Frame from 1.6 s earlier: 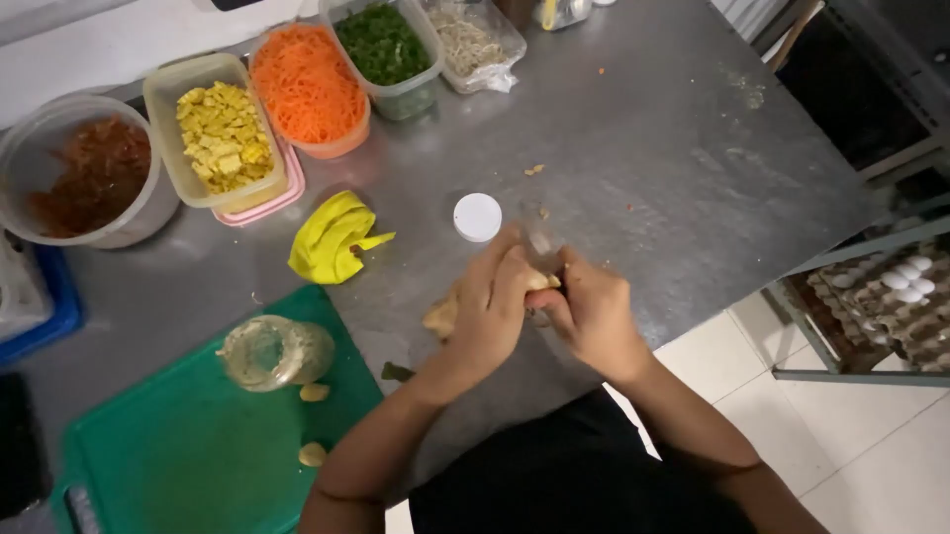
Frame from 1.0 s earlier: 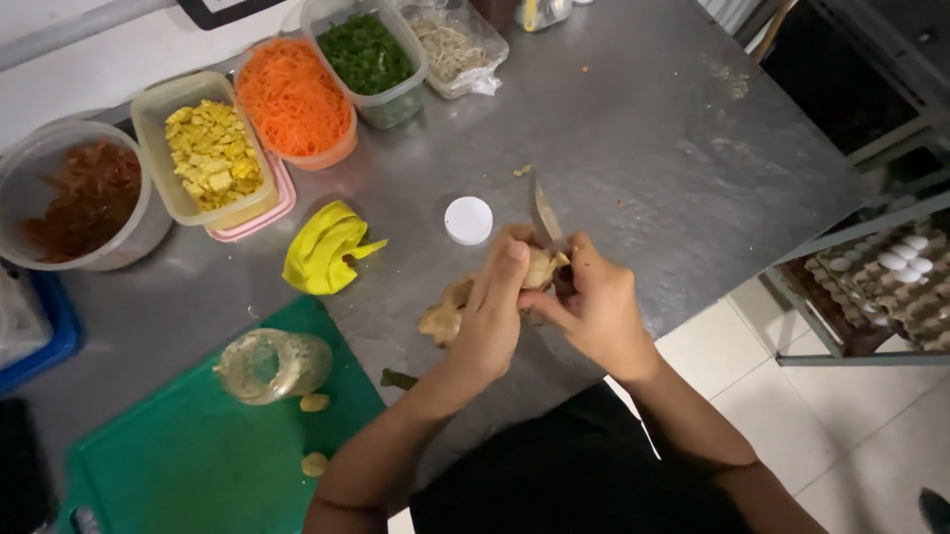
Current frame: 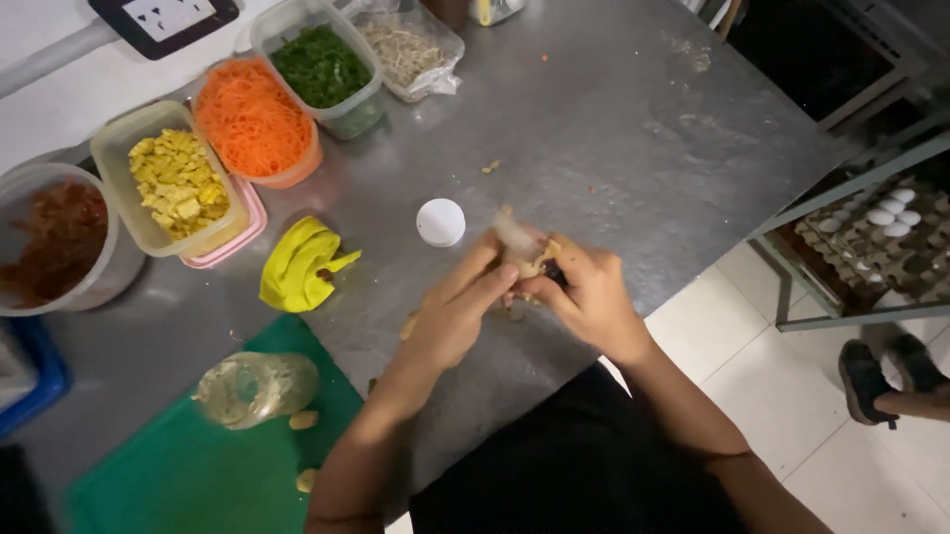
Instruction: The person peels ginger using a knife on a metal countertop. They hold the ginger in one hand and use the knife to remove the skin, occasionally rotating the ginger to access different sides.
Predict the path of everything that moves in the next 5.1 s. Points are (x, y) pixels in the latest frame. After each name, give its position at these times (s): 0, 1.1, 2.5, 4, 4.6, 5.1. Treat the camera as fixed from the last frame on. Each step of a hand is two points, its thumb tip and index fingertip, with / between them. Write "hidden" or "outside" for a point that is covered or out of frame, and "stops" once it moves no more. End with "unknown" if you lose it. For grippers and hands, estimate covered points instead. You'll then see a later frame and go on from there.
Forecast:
black-handled knife: (531, 249) (536, 257) (538, 230) (533, 257) (529, 248) (525, 251)
left hand: (513, 259)/(517, 221) (525, 276)/(533, 229) (516, 265)/(524, 238) (528, 288)/(535, 266) (537, 306)/(532, 272) (539, 301)/(521, 260)
right hand: (512, 285)/(537, 267) (532, 286)/(545, 256) (520, 277)/(553, 272) (526, 296)/(549, 299) (539, 290)/(553, 311) (542, 281)/(553, 331)

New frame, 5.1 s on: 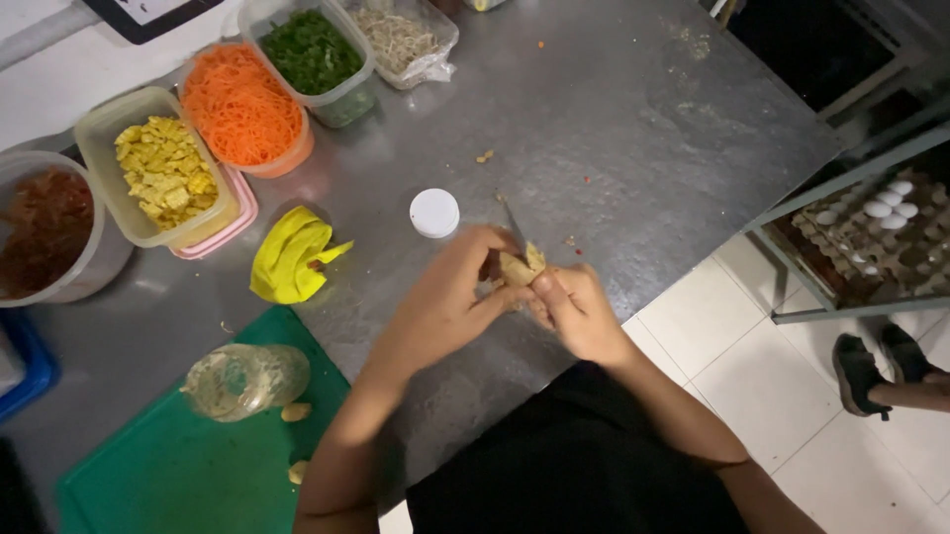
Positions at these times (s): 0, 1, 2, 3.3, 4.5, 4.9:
black-handled knife: (521, 240) (507, 206) (538, 264) (552, 233) (535, 237) (534, 236)
small ginger knob: (517, 270) (492, 251) (531, 291) (532, 263) (535, 274) (533, 261)
left hand: (534, 292)/(516, 250) (482, 262)/(488, 220) (529, 299)/(533, 280) (531, 267)/(532, 256) (533, 282)/(542, 271) (538, 275)/(549, 255)
right hand: (537, 271)/(549, 322) (510, 249)/(528, 229) (533, 335)/(553, 265) (520, 297)/(556, 257) (524, 294)/(552, 284) (540, 270)/(549, 295)

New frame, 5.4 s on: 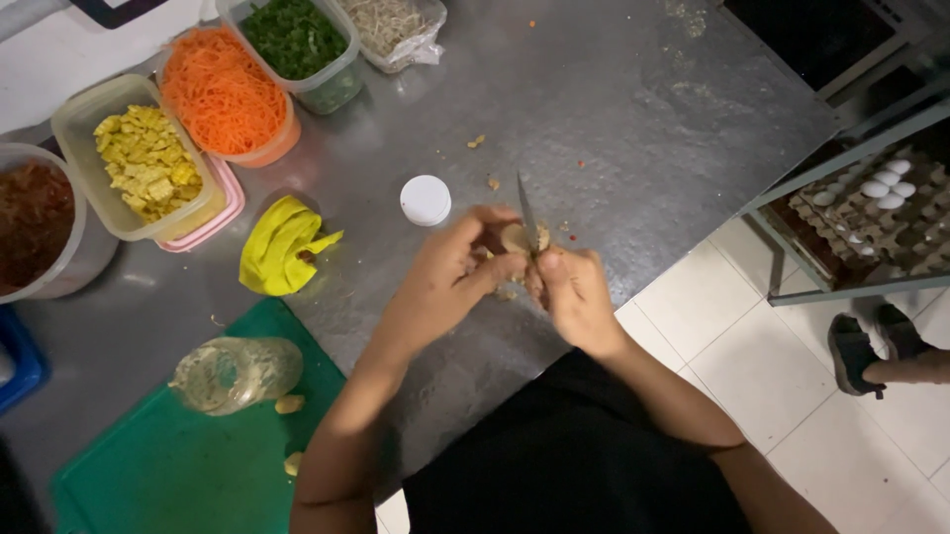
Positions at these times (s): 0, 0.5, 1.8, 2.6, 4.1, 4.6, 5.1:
black-handled knife: (531, 231) (530, 251) (530, 258) (547, 255) (555, 228) (560, 252) (538, 254)
small ginger knob: (520, 239) (502, 255) (522, 291) (522, 272) (522, 255) (528, 280) (527, 290)
left hand: (524, 261)/(517, 226) (506, 275)/(510, 220) (521, 318)/(518, 279) (526, 292)/(519, 256) (529, 284)/(519, 227) (534, 313)/(530, 255) (529, 319)/(532, 271)
right hand: (544, 248)/(540, 301) (527, 208)/(521, 254) (529, 333)/(539, 281) (535, 299)/(541, 292) (551, 263)/(544, 292) (554, 278)/(534, 269) (541, 289)/(541, 298)

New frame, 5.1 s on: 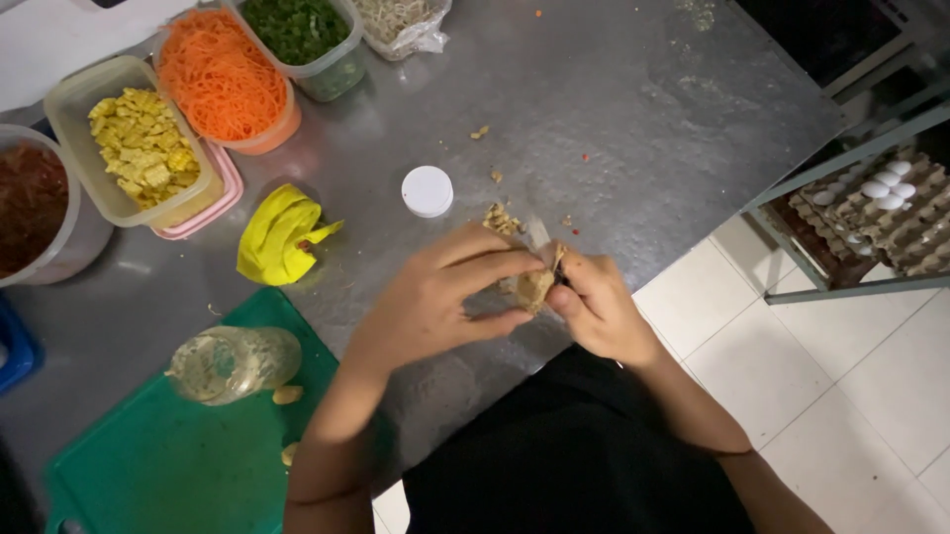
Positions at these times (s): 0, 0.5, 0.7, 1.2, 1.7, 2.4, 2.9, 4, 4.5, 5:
black-handled knife: (545, 248) (535, 245) (537, 245) (540, 230) (535, 254) (545, 226) (536, 231) hidden (556, 239) (524, 255)
small ginger knob: (534, 285) (529, 286) (531, 281) (528, 277) (527, 277) (528, 259) (534, 261) (554, 271) (543, 274) (527, 290)
left hand: (536, 314)/(541, 265) (529, 310)/(549, 258) (532, 305)/(542, 256) (523, 298)/(528, 255) (529, 291)/(536, 249) (540, 282)/(518, 244) (545, 286)/(523, 243) (538, 274)/(549, 246) (538, 299)/(554, 250) (531, 313)/(519, 288)
right hand: (548, 284)/(547, 293) (535, 283)/(542, 294) (547, 278)/(552, 304) (522, 319)/(542, 283) (533, 303)/(542, 291) (549, 274)/(543, 267) (555, 270)/(553, 296) (576, 279)/(560, 300) (538, 296)/(555, 289) (523, 323)/(548, 298)

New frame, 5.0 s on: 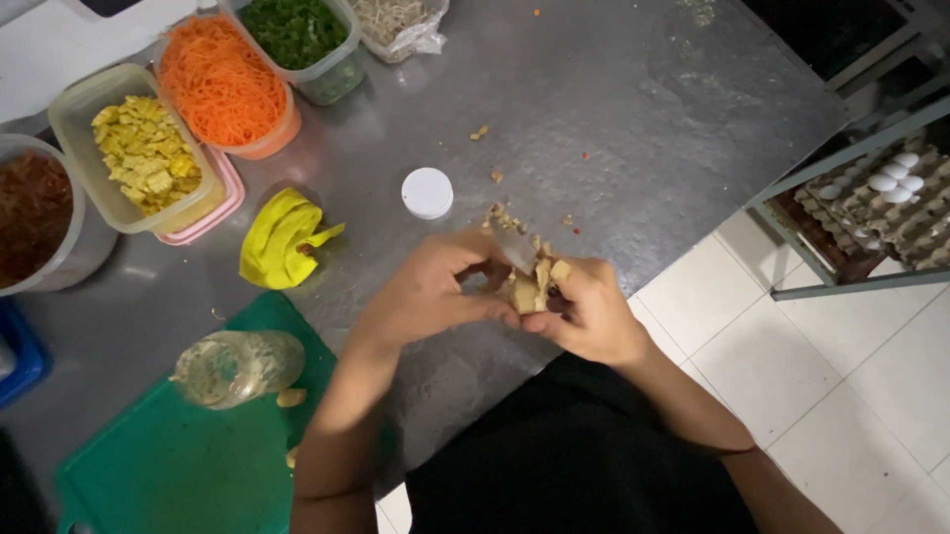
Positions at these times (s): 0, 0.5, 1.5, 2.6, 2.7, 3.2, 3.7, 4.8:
black-handled knife: (522, 258) (522, 276) (498, 228) (552, 190) (558, 189) (552, 195) (545, 207) (498, 231)
small ginger knob: (525, 294) (522, 284) (387, 350) hidden hidden hidden (239, 443) (252, 443)
large knobbly ginger root: (404, 303) (404, 303) (404, 303) (404, 303) (404, 303) (404, 303) (404, 303) (463, 336)
peeled ginger piece: (292, 457) (292, 457) (292, 457) (292, 457) (292, 457) (292, 430) hidden (284, 439)
left hand: (529, 317)/(518, 292) (529, 309)/(526, 257) (381, 377)/(387, 330) (308, 493)/(259, 440) (309, 481)/(264, 436) (319, 410)/(263, 403) (239, 425)/(216, 426) (486, 358)/(462, 308)
right hand: (521, 327)/(548, 301) (530, 296)/(557, 309) (520, 235)/(536, 267) (541, 225)/(554, 216) (549, 228)/(558, 212) (551, 227)/(549, 227) (563, 232)/(552, 229) (477, 328)/(463, 299)

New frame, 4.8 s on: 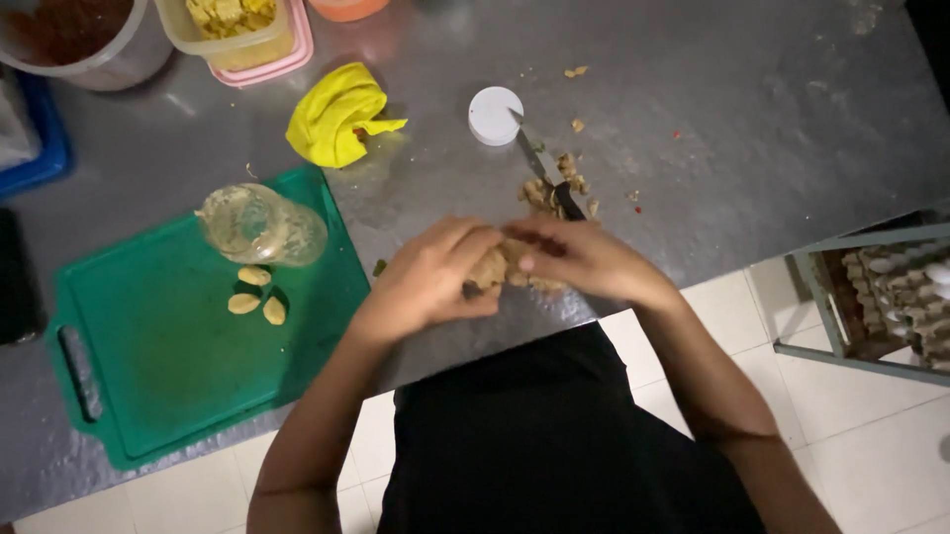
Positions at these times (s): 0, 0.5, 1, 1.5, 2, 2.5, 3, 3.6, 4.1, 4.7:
black-handled knife: (552, 175) (552, 175) (552, 175) (552, 175) (552, 175) (552, 175) (563, 164) (636, 121) (614, 37) (572, 53)
large knobbly ginger root: (500, 266) (525, 310) (491, 295) (441, 234) (436, 250) (448, 254) (502, 236) (589, 175) (605, 108) (576, 113)
left hand: (508, 298)/(502, 241) (523, 335)/(525, 309) (481, 254)/(473, 279) (430, 228)/(425, 208) (416, 228)/(439, 221) (442, 225)/(447, 225) (498, 204)/(507, 200) (598, 108)/(594, 93) (600, 32)/(602, 42) (566, 66)/(572, 32)
right hand: (512, 265)/(503, 233) (526, 350)/(481, 307) (489, 334)/(485, 281) (479, 261)/(483, 220) (534, 222)/(557, 259) (621, 171)/(622, 156) (575, 217)/(574, 175) (658, 130)/(644, 131) (594, 168)/(642, 58) (574, 151)/(592, 65)

